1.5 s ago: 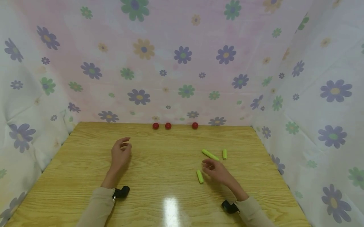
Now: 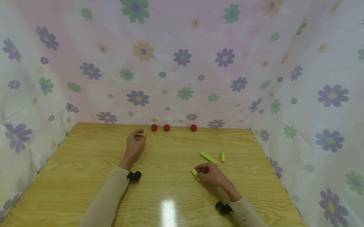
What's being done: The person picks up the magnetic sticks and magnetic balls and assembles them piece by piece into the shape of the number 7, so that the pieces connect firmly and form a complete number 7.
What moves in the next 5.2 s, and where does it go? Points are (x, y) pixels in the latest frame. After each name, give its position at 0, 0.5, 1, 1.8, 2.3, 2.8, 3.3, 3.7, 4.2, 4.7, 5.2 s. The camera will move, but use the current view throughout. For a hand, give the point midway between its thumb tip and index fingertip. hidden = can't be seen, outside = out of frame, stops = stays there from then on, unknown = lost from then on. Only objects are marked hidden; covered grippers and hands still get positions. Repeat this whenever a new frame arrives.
red magnetic ball: (154, 128) (154, 128) (154, 128) (151, 132) (150, 134) (151, 134) (149, 134) (153, 138) (159, 142) (162, 143) (163, 142)
short yellow-green magnetic stick: (196, 174) (195, 173) (195, 172) (196, 171) (196, 171) (196, 169) (198, 167) (194, 168) (194, 167) (190, 164) (187, 160)
left hand: (148, 134) (151, 131) (158, 126) (157, 132) (157, 133) (156, 133) (155, 133) (158, 138) (164, 142) (167, 143) (168, 143)
right hand: (199, 174) (199, 172) (198, 173) (199, 173) (199, 173) (201, 168) (201, 167) (198, 167) (199, 166) (196, 164) (193, 160)

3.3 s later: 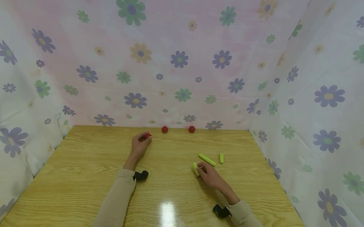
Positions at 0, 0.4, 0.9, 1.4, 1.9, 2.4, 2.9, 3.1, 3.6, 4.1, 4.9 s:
red magnetic ball: (147, 136) (151, 140) (157, 144) (160, 145) stops
short yellow-green magnetic stick: (196, 169) (193, 170) (192, 168) (188, 166) (186, 162) (184, 159) (182, 155) (180, 154) (177, 151) (174, 148) (172, 148)
left hand: (153, 135) (156, 140) (162, 144) (165, 145) stops
right hand: (200, 168) (197, 169) (197, 168) (194, 166) (191, 162) (189, 159) (188, 156) (186, 154) (183, 152) (179, 150) (178, 148)

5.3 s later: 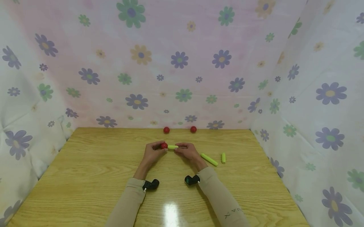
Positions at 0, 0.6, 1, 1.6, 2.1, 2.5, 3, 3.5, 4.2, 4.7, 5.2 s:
right hand: (178, 148) (180, 147) (180, 147) (181, 148) (181, 148) (183, 149) (185, 153) (186, 157) (191, 154) (196, 148) (199, 141)

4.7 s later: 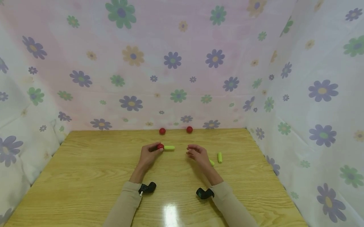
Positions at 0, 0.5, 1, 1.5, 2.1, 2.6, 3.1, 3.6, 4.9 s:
right hand: (192, 149) (195, 141) (198, 135) (198, 133) (199, 134) (197, 132) (194, 129) stops

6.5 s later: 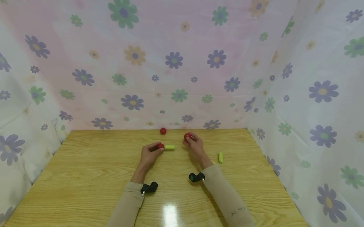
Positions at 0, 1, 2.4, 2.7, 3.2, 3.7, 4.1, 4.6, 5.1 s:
red magnetic ball: (187, 137) (181, 145) stops
right hand: (191, 136) (185, 144) (184, 144) (183, 144) (183, 144) (183, 145) (183, 145) (184, 145) (185, 147)

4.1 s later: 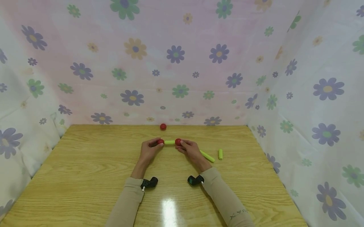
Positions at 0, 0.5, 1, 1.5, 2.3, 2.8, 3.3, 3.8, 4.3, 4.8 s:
right hand: (183, 141) (184, 142) (185, 144) (192, 143) (205, 146) (208, 153) (208, 156) (207, 157) stops

